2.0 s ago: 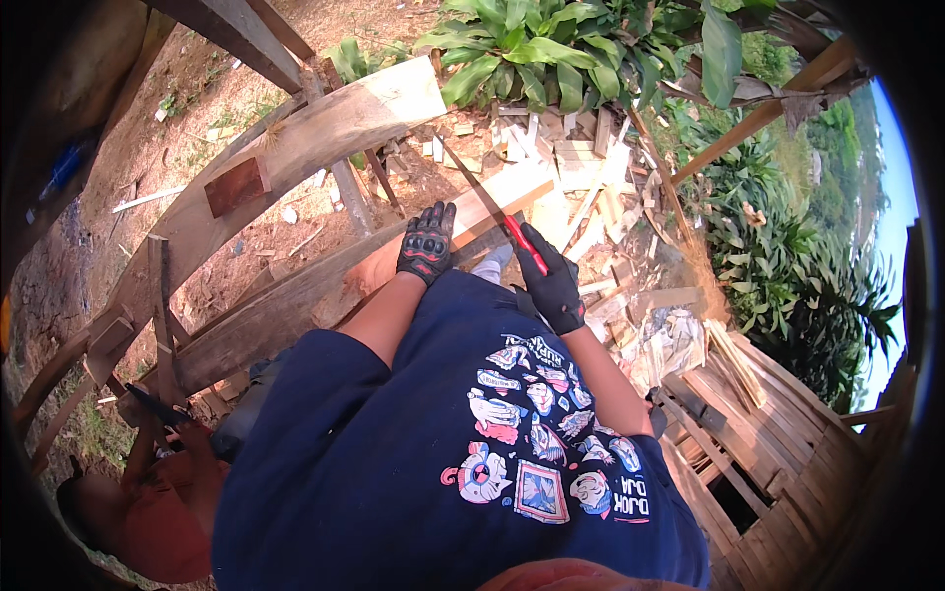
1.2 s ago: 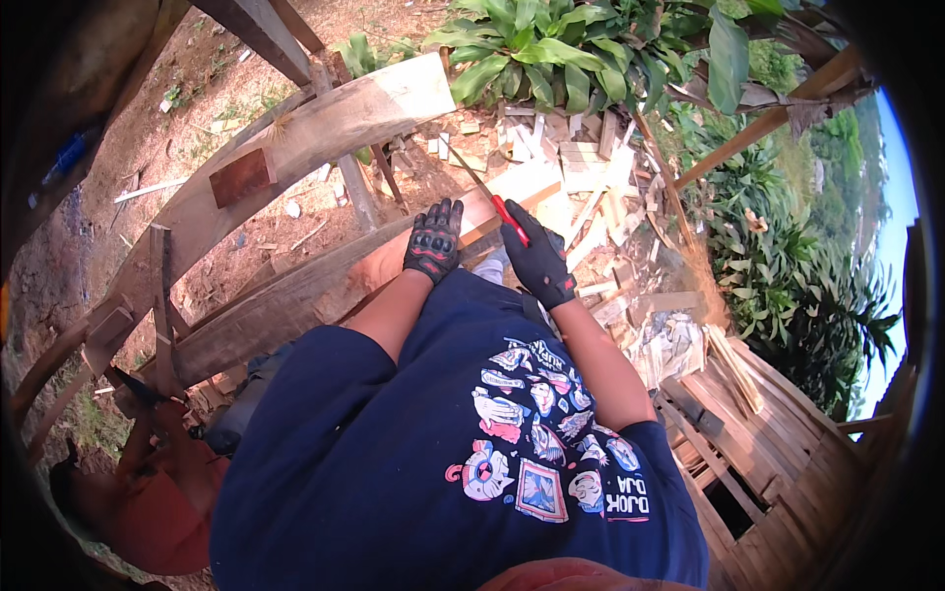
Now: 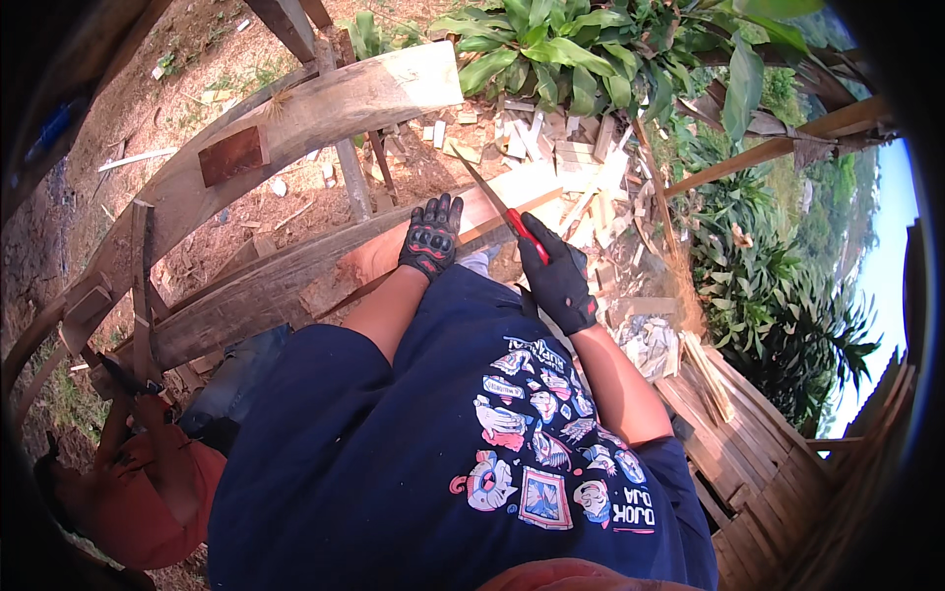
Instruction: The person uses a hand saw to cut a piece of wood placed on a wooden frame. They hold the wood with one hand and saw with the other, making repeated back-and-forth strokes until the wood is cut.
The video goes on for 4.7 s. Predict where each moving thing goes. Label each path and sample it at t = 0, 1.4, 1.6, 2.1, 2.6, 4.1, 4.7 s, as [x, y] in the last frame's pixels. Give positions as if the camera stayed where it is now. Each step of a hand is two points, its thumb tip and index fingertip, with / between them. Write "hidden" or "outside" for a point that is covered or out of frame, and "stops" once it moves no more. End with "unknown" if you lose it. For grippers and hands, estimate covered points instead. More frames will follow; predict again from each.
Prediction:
hand saw with red handle: [503, 210] [482, 174] [497, 206] [478, 168] [507, 213] [498, 202] [533, 244]
reddish-brown wooden plank: [456, 219] [455, 220] [455, 217] [457, 220] [451, 222] [451, 217] [438, 212]
left hand: [449, 233]/[457, 199] [449, 234]/[457, 196] [448, 233]/[455, 196] [451, 236]/[458, 200] [450, 235]/[455, 200] [442, 235]/[449, 196] [438, 220]/[431, 199]
right hand: [526, 244]/[529, 221] [495, 192]/[499, 178] [513, 238]/[519, 213] [488, 191]/[494, 177] [523, 245]/[529, 222] [514, 250]/[517, 224] [554, 298]/[557, 265]

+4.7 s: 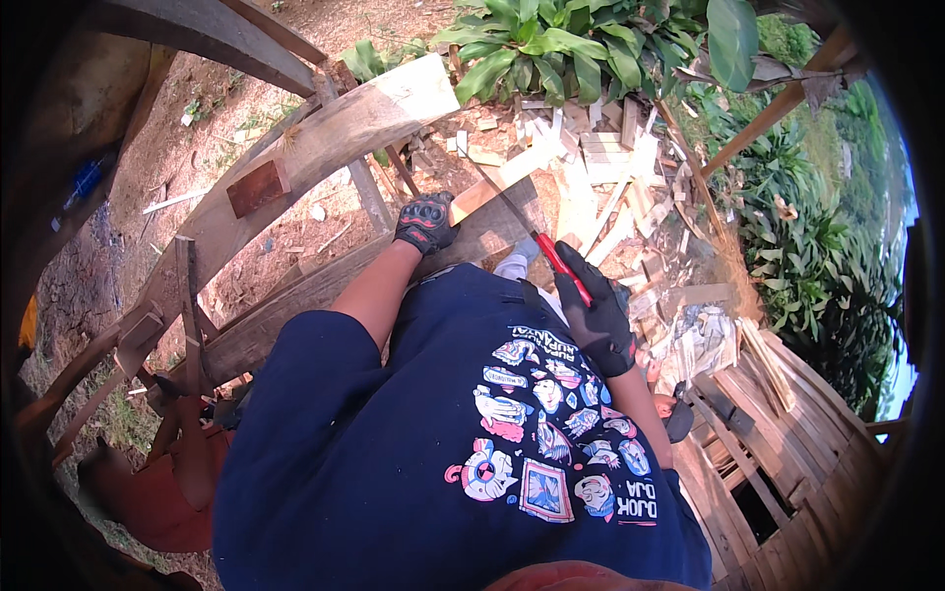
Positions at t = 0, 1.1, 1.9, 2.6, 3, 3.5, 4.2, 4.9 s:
hand saw with red handle: [532, 232] [531, 226] [534, 232] [519, 212] [518, 213] [478, 161] [499, 194] [601, 237]
left hand: [455, 225]/[447, 206] [471, 223]/[459, 210] [472, 226]/[459, 211] [467, 227]/[460, 212] [472, 224]/[458, 212] [470, 223]/[459, 207] [475, 218]/[456, 196] [478, 235]/[455, 201]
right hand: [559, 285]/[560, 250] [568, 279]/[567, 245] [570, 287]/[568, 250] [552, 247]/[548, 219] [556, 256]/[554, 227] [504, 167]/[511, 159] [509, 228]/[515, 203] [619, 326]/[632, 288]

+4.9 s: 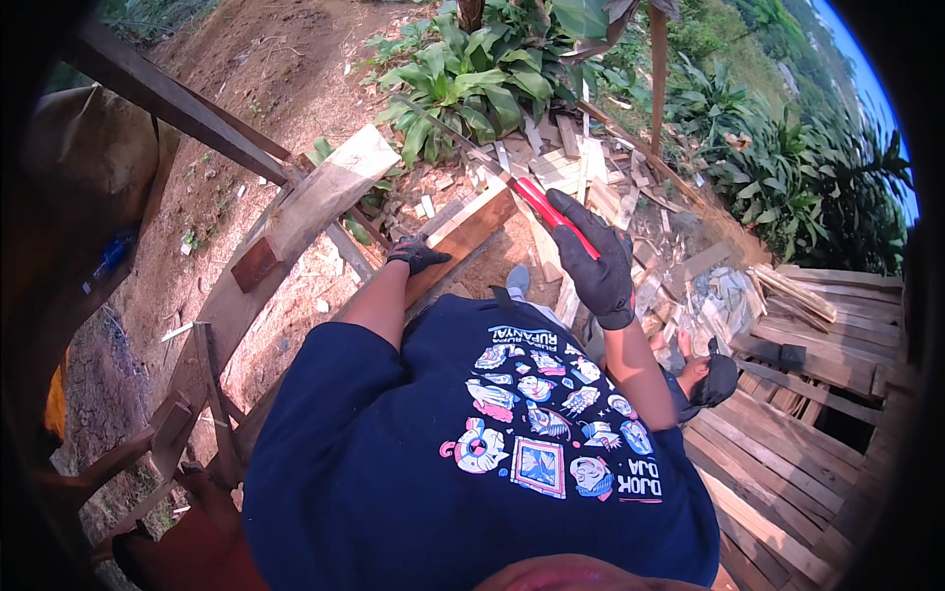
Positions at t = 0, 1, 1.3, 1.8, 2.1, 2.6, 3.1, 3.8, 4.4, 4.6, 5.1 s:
hand saw with red handle: [499, 171] [488, 237] [477, 234] [477, 238] [437, 203] [494, 254] [457, 223] [456, 223] [427, 197] [488, 248] [434, 207]
reddish-brown wooden plank: [440, 250] [426, 250] [427, 255] [426, 260] [428, 261] [430, 264] [429, 266] stops
left hand: [451, 259]/[426, 241] [453, 267]/[405, 231] [457, 265]/[410, 233] [456, 268]/[411, 234] [458, 272]/[419, 238] [459, 271]/[418, 240] stops
right hand: [553, 237]/[551, 204] [516, 281]/[516, 252] [505, 278]/[502, 259] [507, 270]/[509, 245] [456, 221]/[459, 204] [534, 297]/[530, 270] [481, 248]/[480, 230] [481, 246]/[480, 231] [443, 212]/[445, 200] [525, 285]/[520, 259] [459, 226]/[459, 213]

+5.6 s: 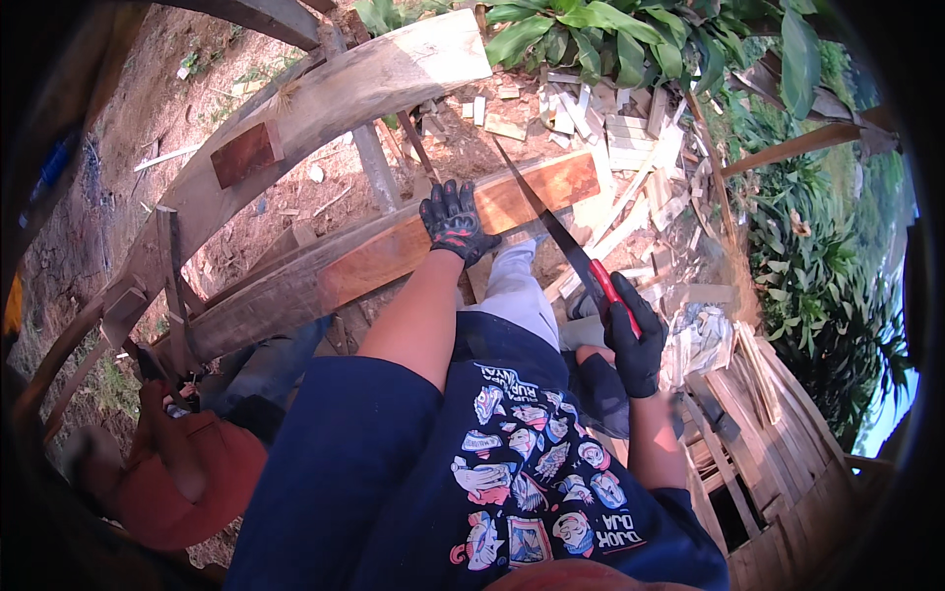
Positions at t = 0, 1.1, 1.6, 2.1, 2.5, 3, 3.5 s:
hand saw with red handle: [573, 250] [567, 274] [503, 139] [559, 259] [522, 179] [522, 188] [564, 259]
right hand: [613, 312]/[616, 282] [597, 357]/[601, 328] [517, 183]/[521, 158] [584, 326]/[590, 295] [538, 227]/[542, 200] [538, 238]/[544, 210] [583, 304]/[589, 272]

